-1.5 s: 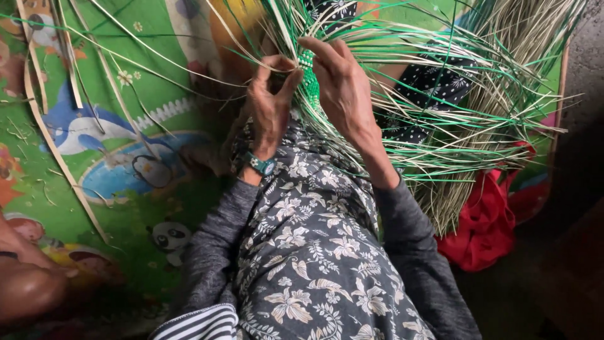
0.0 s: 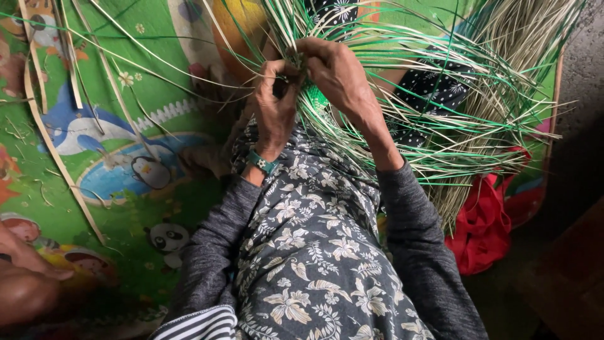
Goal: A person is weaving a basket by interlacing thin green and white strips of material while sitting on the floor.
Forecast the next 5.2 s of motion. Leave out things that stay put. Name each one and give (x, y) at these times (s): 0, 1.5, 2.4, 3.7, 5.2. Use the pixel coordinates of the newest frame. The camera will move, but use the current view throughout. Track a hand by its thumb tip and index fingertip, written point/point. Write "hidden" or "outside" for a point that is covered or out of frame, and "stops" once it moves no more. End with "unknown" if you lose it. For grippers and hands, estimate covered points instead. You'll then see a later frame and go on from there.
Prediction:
green and white partly woven basket: (313, 80) (315, 82) (328, 73) stops
left hand: (302, 79)/(297, 72) (303, 79)/(286, 64) (297, 66)/(298, 71) (293, 72)/(288, 74) (301, 79)/(300, 81)
right hand: (312, 61)/(292, 51) (309, 76)/(302, 73) (247, 118)/(249, 116) (300, 109)/(308, 79) (306, 96)/(312, 102)

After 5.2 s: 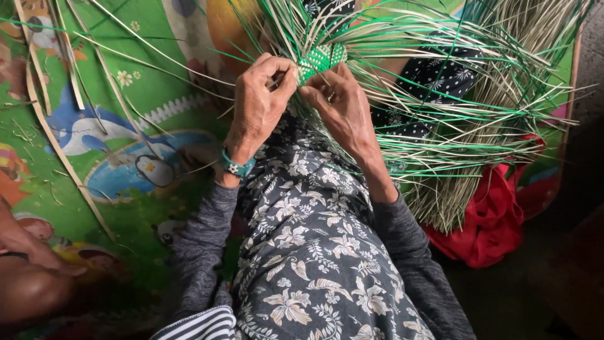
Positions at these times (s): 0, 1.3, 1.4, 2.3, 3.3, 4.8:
left hand: (295, 74)/(294, 76) (298, 67)/(295, 70) (299, 67)/(298, 70) (302, 57)/(292, 71) (292, 73)/(298, 71) (308, 72)/(306, 60)
right hand: (300, 91)/(308, 97) (327, 77)/(322, 86) (330, 95)/(322, 100) (318, 110)/(320, 77) (316, 126)/(321, 86) (321, 100)/(329, 65)

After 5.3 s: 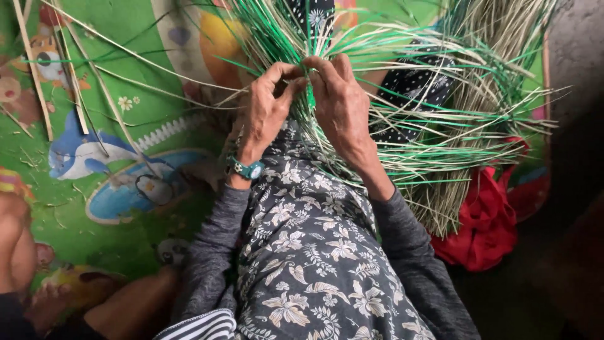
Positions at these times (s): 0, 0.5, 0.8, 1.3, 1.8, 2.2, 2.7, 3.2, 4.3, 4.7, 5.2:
green and white partly woven basket: (311, 85) (314, 85) (310, 90) (303, 93) (296, 92) (299, 95) (301, 100) (303, 93) (297, 90) (297, 89) (304, 91)
left hand: (305, 84)/(303, 79) (302, 86)/(301, 79) (301, 86)/(300, 80) (298, 84)/(293, 77) (289, 88)/(287, 73) (286, 91)/(284, 69) (293, 82)/(274, 76) (284, 84)/(283, 81) (286, 83)/(283, 76) stops
right hand: (314, 77)/(308, 62) (338, 79)/(334, 66) (318, 90)/(309, 77) (311, 86)/(301, 70) (302, 85)/(288, 69) (306, 79)/(282, 62) (288, 84)/(300, 77) (294, 75)/(300, 66) (291, 80)/(285, 71) (292, 78)/(280, 60) (305, 68)/(306, 61)

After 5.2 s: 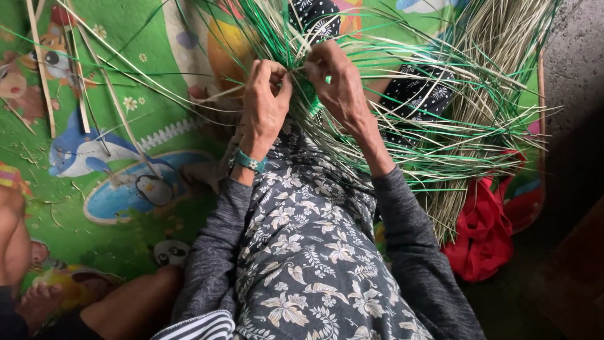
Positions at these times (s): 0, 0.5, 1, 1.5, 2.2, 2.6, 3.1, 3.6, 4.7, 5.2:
green and white partly woven basket: (307, 90) (313, 83) (313, 79) (302, 85) (305, 86) (308, 89) (306, 89) (318, 79) (314, 84) (299, 85)
left hand: (289, 78)/(284, 74) (295, 70)/(290, 79) (293, 74)/(294, 70) (296, 80)/(295, 69) (297, 79)/(294, 68) (300, 79)/(295, 76) (298, 78)/(295, 81) (166, 146)/(143, 154) (288, 81)/(289, 82) (275, 87)/(283, 81)
right hand: (309, 68)/(310, 60) (336, 65)/(339, 61) (430, 41)/(475, 26) (307, 76)/(302, 65) (305, 78)/(301, 66) (301, 74)/(306, 71) (302, 75)/(306, 77) (181, 186)/(165, 179) (308, 118)/(316, 94) (291, 70)/(288, 70)

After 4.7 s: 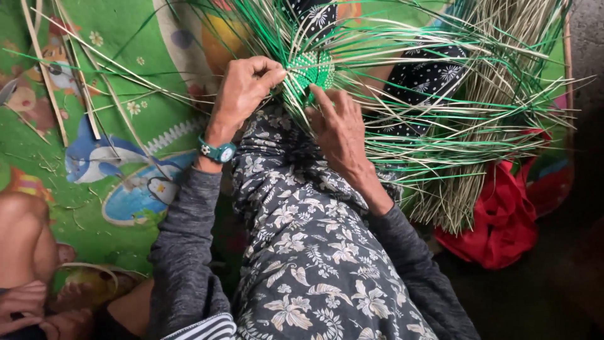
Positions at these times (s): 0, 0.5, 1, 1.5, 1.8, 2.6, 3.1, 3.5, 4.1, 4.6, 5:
green and white partly woven basket: (309, 76) (292, 78) (301, 78) (307, 79) (309, 76) (310, 78) (308, 77) (308, 79) (309, 78) (306, 84) (313, 83)
left hand: (281, 75)/(283, 76) (267, 83)/(274, 76) (281, 81)/(282, 78) (283, 81)/(279, 85) (282, 83)/(285, 82) (283, 80)/(284, 79) (283, 82)/(284, 87) (283, 82)/(285, 85) (285, 74)/(286, 79) (287, 75)/(288, 78) (288, 67)/(277, 78)
right hand: (306, 112)/(311, 86) (282, 63)/(280, 64) (307, 91)/(304, 95) (300, 96)/(312, 105) (297, 92)/(318, 102) (302, 102)/(320, 121) (293, 92)/(297, 91) (290, 88)/(292, 85) (308, 83)/(312, 83) (302, 68)/(304, 76) (267, 117)/(252, 107)

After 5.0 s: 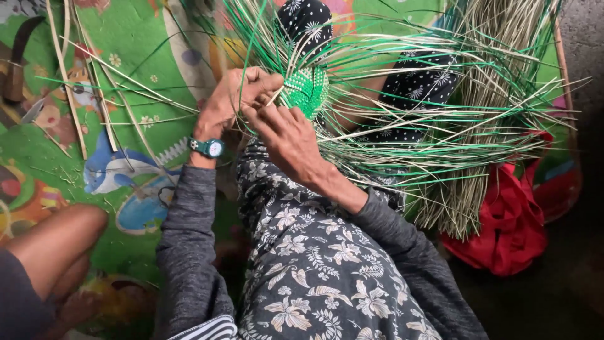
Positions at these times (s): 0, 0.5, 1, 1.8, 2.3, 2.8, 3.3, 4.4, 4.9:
green and white partly woven basket: (305, 91) (292, 97) (291, 101) (298, 94) (299, 90) (293, 88) (292, 88) (292, 95) (280, 87)
left hand: (280, 77)/(271, 88) (277, 91)/(276, 89) (271, 94)/(276, 92) (275, 86)/(267, 95) (274, 85)/(267, 95) (252, 112)/(251, 90) (192, 101)/(172, 83) (271, 87)/(251, 70) (277, 92)/(259, 76)
right hand: (261, 124)/(245, 116) (295, 81)/(292, 72) (270, 80)/(277, 79) (422, 103)/(474, 84) (279, 130)/(284, 99) (262, 139)/(275, 100) (267, 140)/(275, 101) (301, 168)/(299, 136) (302, 163)/(294, 133)

